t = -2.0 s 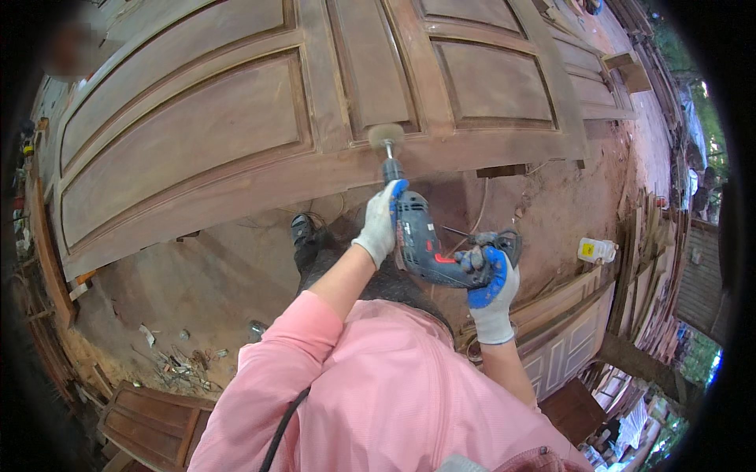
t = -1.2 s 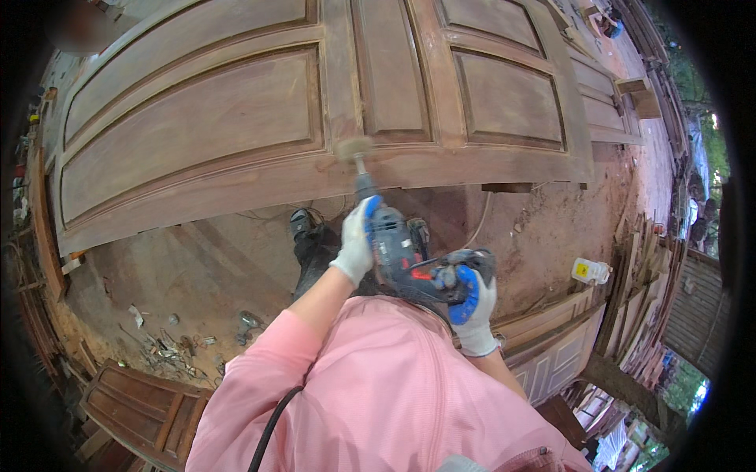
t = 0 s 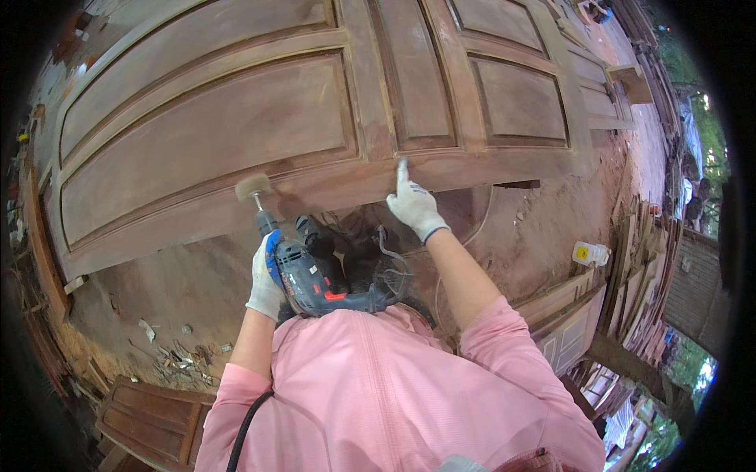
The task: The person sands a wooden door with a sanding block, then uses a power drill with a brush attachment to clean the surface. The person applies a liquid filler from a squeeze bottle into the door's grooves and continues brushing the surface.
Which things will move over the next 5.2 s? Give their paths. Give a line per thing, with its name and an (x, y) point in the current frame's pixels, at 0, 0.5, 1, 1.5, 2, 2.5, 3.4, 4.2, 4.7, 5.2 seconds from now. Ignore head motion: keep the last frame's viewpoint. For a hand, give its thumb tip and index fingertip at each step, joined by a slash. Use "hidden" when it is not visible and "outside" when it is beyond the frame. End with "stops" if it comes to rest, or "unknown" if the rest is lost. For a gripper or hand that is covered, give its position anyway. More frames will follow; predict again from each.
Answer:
blue-grey power drill with brush attachment: (306, 281) (277, 247) (276, 222) (273, 212) (283, 213) (284, 214) (226, 185) (197, 175) stops
left hand: (273, 233)/(280, 238) (250, 200)/(259, 207) (266, 170)/(275, 179) (257, 159)/(276, 171) (281, 158)/(290, 170) (278, 155)/(290, 166) (205, 139)/(220, 149) (184, 113)/(168, 107) (431, 197)/(449, 169) (427, 287)/(430, 262)
right hand: (391, 199)/(398, 161) (355, 228)/(333, 200) (341, 245)/(344, 210) (305, 239)/(320, 201) (337, 244)/(337, 233) (339, 242)/(339, 231) (311, 181)/(333, 165) (389, 367)/(391, 366) (446, 378)/(445, 379) (488, 325)/(493, 327)

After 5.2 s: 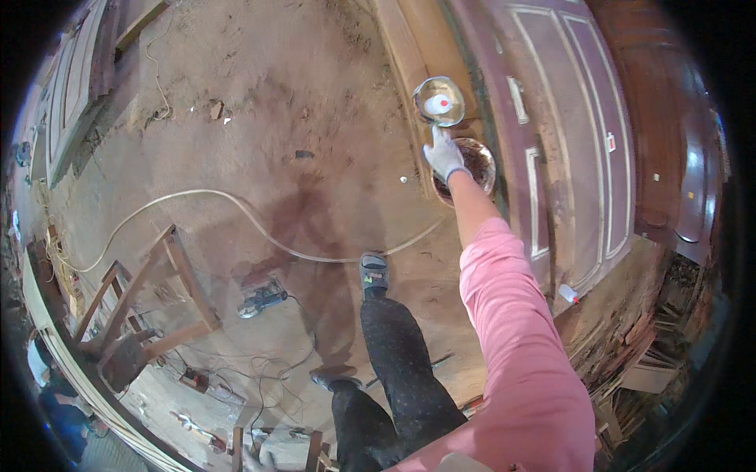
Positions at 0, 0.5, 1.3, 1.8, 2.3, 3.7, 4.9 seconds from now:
metal bowl of sawdust filler: (438, 103) (407, 118) outside outside outside outside outside
white squeeze bottle with red nozzle: (437, 105) (415, 118) outside outside outside outside outside
left hand: (265, 445)/(241, 433) (325, 422)/(314, 413) outside outside outside outside outside
right hand: (424, 145)/(434, 125) (409, 146)/(415, 140) outside outside outside outside/(194, 469) (212, 471)/(201, 467)

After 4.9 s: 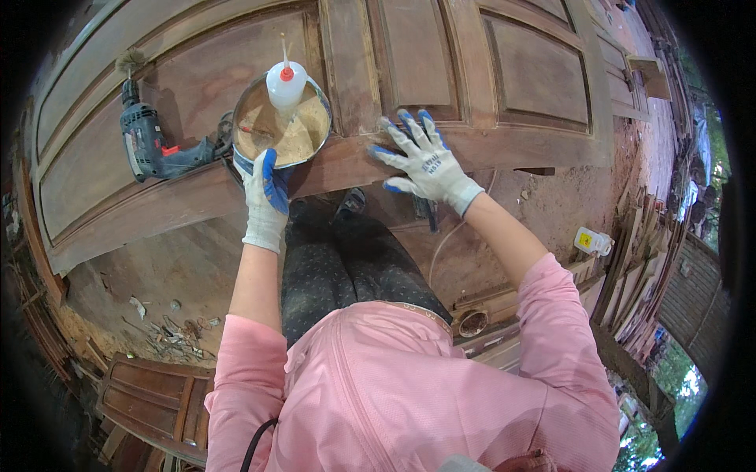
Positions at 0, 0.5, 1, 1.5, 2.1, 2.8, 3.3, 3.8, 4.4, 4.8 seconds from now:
right hand: (386, 182)/(371, 145) (370, 163)/(376, 116) (365, 155)/(367, 113) (302, 138)/(297, 128) (318, 128)/(321, 118) (347, 156)/(354, 110) (351, 165)/(345, 123) (361, 152)/(351, 114) (361, 175)/(347, 138) (350, 165)/(341, 127)

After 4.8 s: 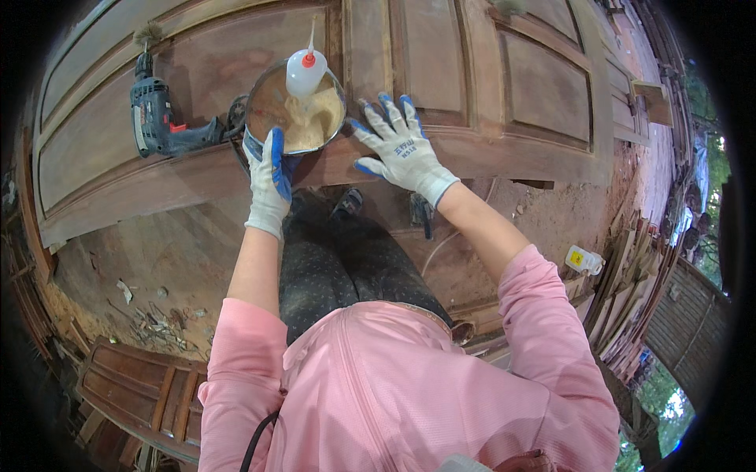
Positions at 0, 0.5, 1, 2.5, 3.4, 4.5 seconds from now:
white squeeze bottle with red nozzle: (305, 72) (303, 73) (305, 72) (397, 208) (391, 202) (392, 202)
right hand: (358, 162)/(352, 123) (374, 144)/(372, 105) (379, 196)/(373, 155) (384, 216)/(399, 195) (378, 208)/(392, 191) (377, 208)/(394, 190)

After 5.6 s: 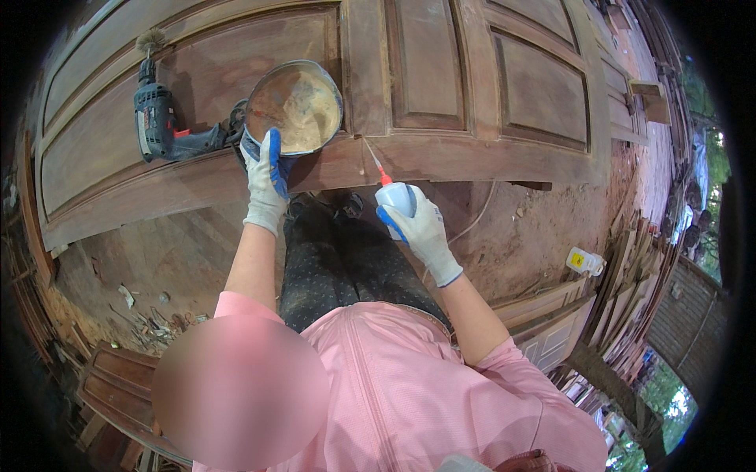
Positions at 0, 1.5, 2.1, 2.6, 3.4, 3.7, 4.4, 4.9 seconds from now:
metal bowl of sawdust filler: (294, 109) hidden (294, 107) (294, 108) (295, 107) (295, 107) (294, 109) (290, 164)
white squeeze bottle with red nozzle: (396, 203) (410, 205) (409, 206) (411, 204) (389, 203) (388, 201) (405, 203) (389, 182)
right hand: (382, 210)/(396, 192) (398, 207)/(412, 194) (399, 208)/(411, 194) (400, 207)/(412, 193) (376, 210)/(390, 193) (376, 208)/(389, 190) (389, 212)/(409, 187) (364, 199)/(407, 161)

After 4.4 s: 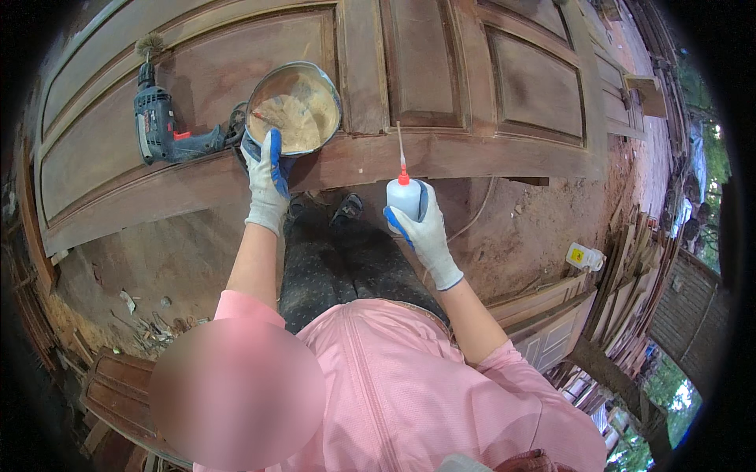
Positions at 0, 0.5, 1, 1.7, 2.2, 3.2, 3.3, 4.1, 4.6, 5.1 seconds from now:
metal bowl of sawdust filler: (293, 110) (290, 164) (303, 165) (284, 137) (296, 143) (373, 161) (383, 162) (369, 152) stops
white squeeze bottle with red nozzle: (404, 201) (387, 179) (337, 173) (311, 137) (314, 135) (394, 148) (430, 148) (482, 203) stops
left hand: (273, 130)/(258, 121) (266, 184)/(250, 160) (275, 184)/(276, 154) (249, 152)/(253, 126) (265, 159)/(268, 140) (356, 182)/(346, 158) (365, 184)/(349, 158) (351, 171)/(330, 143) stops
right hand: (388, 210)/(408, 184) (364, 196)/(404, 159) (318, 188)/(360, 151) (398, 217)/(403, 219) (475, 151)/(495, 135) (429, 178)/(446, 149) (420, 173)/(446, 140) (475, 204)/(481, 195) stops

